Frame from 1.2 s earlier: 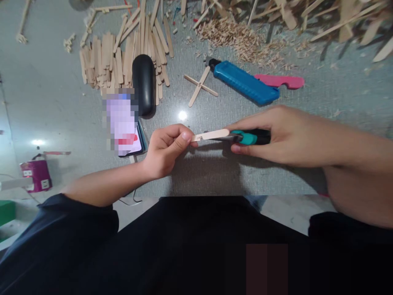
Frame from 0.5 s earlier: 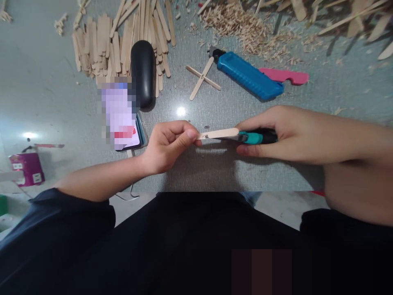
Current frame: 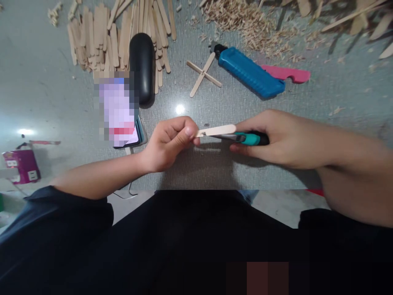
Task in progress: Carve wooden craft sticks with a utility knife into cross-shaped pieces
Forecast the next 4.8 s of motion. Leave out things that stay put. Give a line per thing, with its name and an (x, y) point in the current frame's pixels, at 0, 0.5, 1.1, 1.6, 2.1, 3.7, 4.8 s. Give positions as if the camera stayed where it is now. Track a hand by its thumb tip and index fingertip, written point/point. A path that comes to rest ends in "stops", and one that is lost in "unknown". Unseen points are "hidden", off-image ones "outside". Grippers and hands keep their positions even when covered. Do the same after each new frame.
notched wooden craft stick: (203, 133) (190, 117) (185, 110) (199, 125) (204, 135) (200, 121) (200, 125)
teal-handled needle-nose pliers: (242, 138) (242, 114) (237, 119) (240, 123) (244, 134) (243, 129) (239, 125)
left hand: (202, 131)/(194, 149) (202, 129)/(198, 145) (193, 114)/(200, 130) (201, 122)/(206, 136) (213, 135)/(194, 144) (196, 121)/(190, 144) (203, 129)/(196, 145)
right hand: (223, 153)/(251, 153) (231, 128)/(248, 128) (229, 127)/(231, 127) (223, 131)/(233, 137) (225, 149)/(234, 149) (233, 139)/(251, 145) (225, 135)/(237, 137)

